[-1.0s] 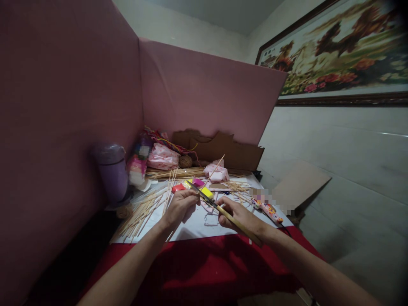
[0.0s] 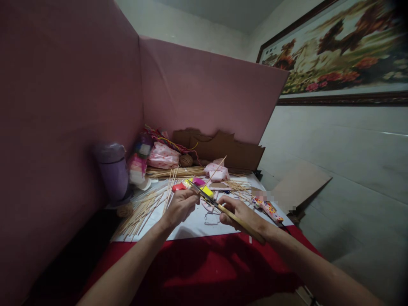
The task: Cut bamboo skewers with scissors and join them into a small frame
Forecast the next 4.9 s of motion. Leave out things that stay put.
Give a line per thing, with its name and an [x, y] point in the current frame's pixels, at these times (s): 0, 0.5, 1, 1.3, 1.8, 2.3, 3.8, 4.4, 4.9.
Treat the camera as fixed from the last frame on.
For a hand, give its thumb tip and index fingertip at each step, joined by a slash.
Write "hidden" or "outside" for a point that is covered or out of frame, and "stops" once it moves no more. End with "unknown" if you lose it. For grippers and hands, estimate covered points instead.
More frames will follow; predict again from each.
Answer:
gold-handled scissors: [221, 207] [219, 209] [217, 210] [217, 211] [218, 214] [219, 213] [220, 216] [218, 194] [220, 195]
left hand: [200, 196]/[198, 203] [202, 195]/[199, 204] [201, 193]/[195, 201] [200, 198]/[188, 204] [197, 205]/[190, 209] [201, 193]/[196, 201] [202, 196]/[194, 203] [196, 189]/[195, 195] [202, 197]/[200, 203]
right hand: [216, 217]/[220, 213] [212, 223]/[220, 214] [211, 224]/[218, 211] [213, 228]/[217, 212] [213, 235]/[219, 217] [212, 225]/[219, 212] [214, 230]/[221, 218] [222, 198]/[222, 193] [207, 194]/[204, 188]

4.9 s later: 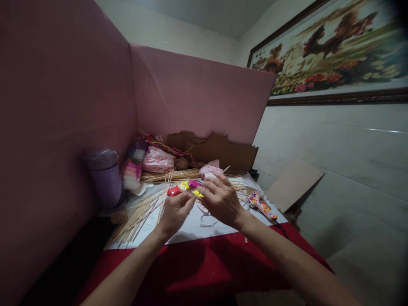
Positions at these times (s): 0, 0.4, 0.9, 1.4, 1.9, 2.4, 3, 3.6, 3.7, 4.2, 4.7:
bamboo skewer: [196, 195] [196, 198] [191, 198] [179, 210] [178, 209] [188, 213] [192, 211] stops
left hand: [196, 199]/[194, 206] [196, 202]/[195, 206] [193, 199]/[189, 209] [186, 189]/[185, 193] [183, 191]/[182, 197] [175, 189]/[176, 198] [151, 208]/[148, 209] [139, 231]/[139, 237] [138, 232]/[138, 238] [145, 230]/[142, 234] [144, 232]/[143, 237]
right hand: [200, 196]/[198, 191] [200, 197]/[203, 197] [198, 198]/[202, 203] [222, 186]/[218, 188] [176, 208]/[180, 215] [183, 202]/[186, 213] [189, 198]/[191, 209] [188, 201]/[190, 211] stops

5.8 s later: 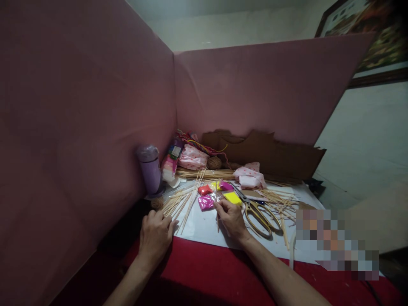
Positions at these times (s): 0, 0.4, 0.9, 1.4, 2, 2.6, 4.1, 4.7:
left hand: [174, 220]/[171, 226] [174, 220]/[172, 226] [164, 218]/[164, 224] [168, 218]/[167, 225] [170, 218]/[169, 225] [165, 218]/[162, 225] [160, 221]/[164, 222] [158, 222]/[161, 223]

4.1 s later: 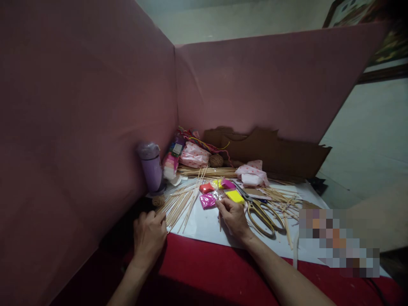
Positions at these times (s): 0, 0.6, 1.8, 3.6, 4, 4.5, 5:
bamboo skewer: [220, 209] [220, 209] [219, 208] [219, 206] [219, 206] [219, 206] [223, 201]
bamboo skewer: hidden hidden [181, 203] [188, 188] [192, 191] [199, 176] [207, 161]
left hand: [162, 219]/[166, 220] [160, 220]/[163, 221] [181, 211]/[183, 213] [184, 194]/[186, 195] [188, 195]/[190, 198] unknown
right hand: [217, 201]/[219, 211] [217, 201]/[220, 212] [217, 201]/[220, 212] [217, 198]/[220, 211] [217, 199]/[220, 211] [217, 199]/[221, 211] [223, 194]/[223, 206]

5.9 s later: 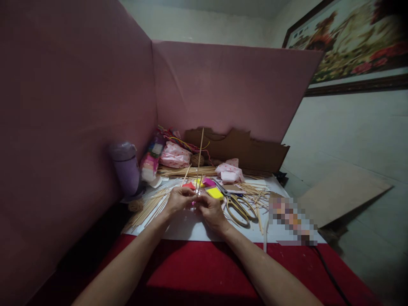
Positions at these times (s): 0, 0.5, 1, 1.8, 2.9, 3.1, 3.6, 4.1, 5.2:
gold-handled scissors: [231, 200] [231, 200] [231, 200] [231, 200] [228, 197] [228, 198] [253, 200] [230, 209] [225, 211]
bamboo skewer: [198, 196] [197, 198] [196, 198] [195, 195] [195, 197] [194, 197] [192, 199] [187, 209] hidden
bamboo skewer: [198, 173] [198, 174] [198, 176] [198, 172] [196, 174] [194, 175] [195, 178] [200, 189] [202, 191]
left hand: [202, 196]/[196, 198] [201, 194]/[198, 195] [200, 193]/[198, 197] [202, 178]/[202, 183] [200, 185]/[200, 189] [200, 184]/[199, 188] [200, 184]/[197, 193] [201, 191]/[201, 199] [205, 197]/[202, 204]
right hand: [197, 203]/[192, 203] [198, 207]/[193, 210] [195, 205]/[194, 211] [197, 206]/[198, 212] [230, 200]/[229, 200] [239, 209]/[235, 200] [247, 209]/[247, 195] [225, 221]/[230, 215] [219, 220]/[223, 215]

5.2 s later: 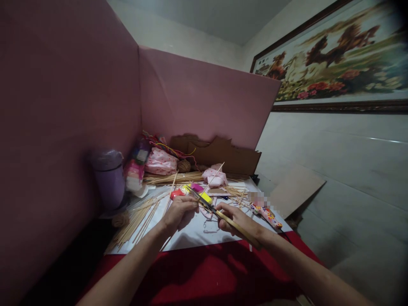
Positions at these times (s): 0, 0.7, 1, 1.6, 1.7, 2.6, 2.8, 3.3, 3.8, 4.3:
gold-handled scissors: [219, 214] [216, 216] [216, 216] [217, 219] [217, 219] [217, 222] [217, 224] [228, 207] [217, 193] [212, 185]
bamboo skewer: [197, 197] [198, 195] [198, 195] [197, 198] [197, 198] [197, 199] [196, 199] [184, 189] [192, 192] [198, 199]
left hand: [200, 203]/[197, 211] [198, 201]/[196, 209] [196, 200]/[196, 207] [198, 203]/[191, 209] [200, 202]/[194, 208] [196, 208]/[186, 213] [196, 206]/[187, 212] [187, 191]/[184, 197] [195, 193]/[190, 204] [196, 202]/[193, 209]
right hand: [217, 224]/[217, 218] [208, 228]/[215, 219] [207, 226]/[214, 218] [210, 234]/[217, 220] [211, 233]/[218, 221] [210, 240]/[216, 224] [209, 238]/[217, 225] [219, 206]/[224, 205] [218, 196]/[218, 195] [204, 198]/[203, 196]

